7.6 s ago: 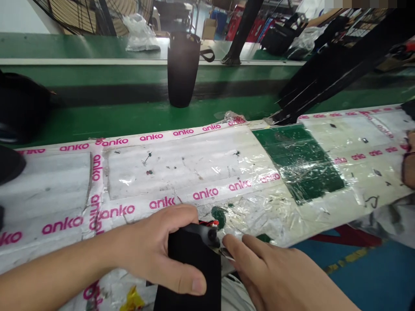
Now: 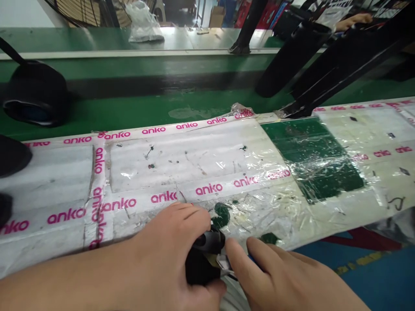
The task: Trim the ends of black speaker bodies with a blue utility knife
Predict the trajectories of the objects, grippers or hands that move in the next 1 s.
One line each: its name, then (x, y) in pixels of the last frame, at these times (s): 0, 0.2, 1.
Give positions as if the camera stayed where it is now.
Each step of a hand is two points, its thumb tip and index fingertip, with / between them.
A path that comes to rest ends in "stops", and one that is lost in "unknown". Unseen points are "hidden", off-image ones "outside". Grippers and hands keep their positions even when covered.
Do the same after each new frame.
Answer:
black speaker body: (202, 261) (205, 259) (195, 281)
left hand: (203, 272)/(196, 255) (210, 272)/(199, 254) (218, 277)/(198, 256)

